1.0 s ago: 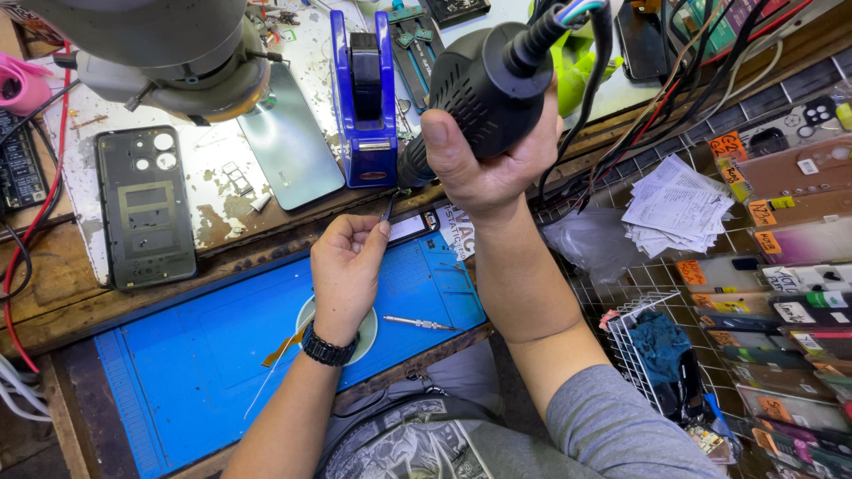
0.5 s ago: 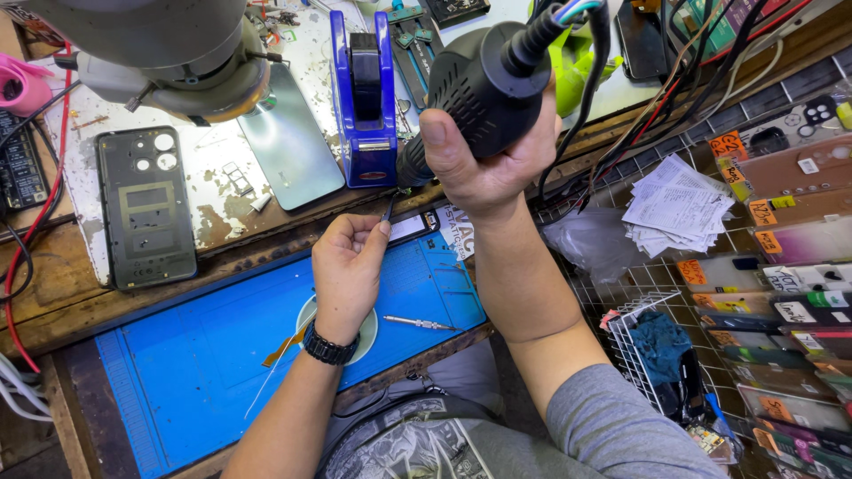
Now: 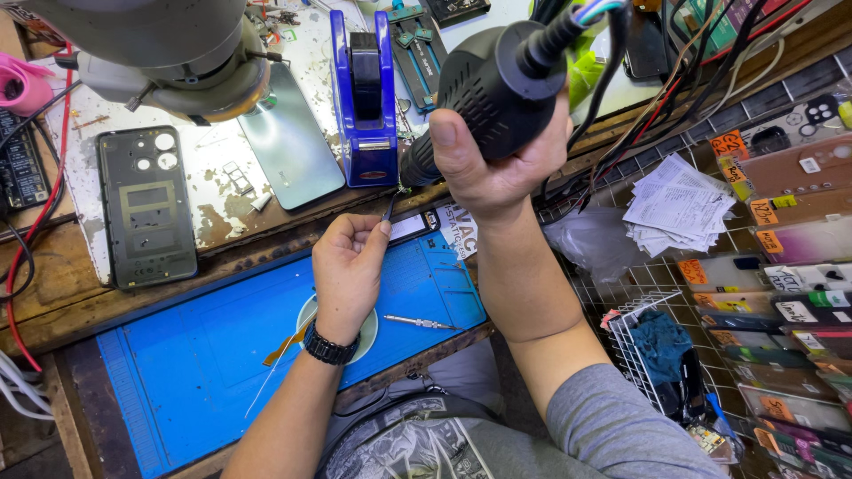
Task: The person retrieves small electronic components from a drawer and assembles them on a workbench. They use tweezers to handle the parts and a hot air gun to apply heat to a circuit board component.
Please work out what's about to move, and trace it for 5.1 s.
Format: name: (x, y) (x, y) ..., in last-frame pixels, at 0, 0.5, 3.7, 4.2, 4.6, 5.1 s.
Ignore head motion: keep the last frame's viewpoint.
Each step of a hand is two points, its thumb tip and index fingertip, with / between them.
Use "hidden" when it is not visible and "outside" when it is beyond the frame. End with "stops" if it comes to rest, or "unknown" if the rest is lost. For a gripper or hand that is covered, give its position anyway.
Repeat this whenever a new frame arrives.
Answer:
black hot air gun: (493, 96) (610, 106) hidden hidden hidden hidden
black tweezers: (389, 210) (391, 221) (317, 213) (310, 239) (305, 279) (323, 291)
tiny metal electronic component: (402, 190) (405, 199) (329, 186) (322, 212) (318, 253) (337, 266)
left hand: (385, 224)/(383, 226) (391, 235)/(385, 236) (307, 238)/(307, 229) (302, 260)/(302, 252) (297, 299)/(297, 289) (314, 312)/(313, 302)
right hand: (432, 124)/(499, 62) (580, 124)/(676, 51) unknown

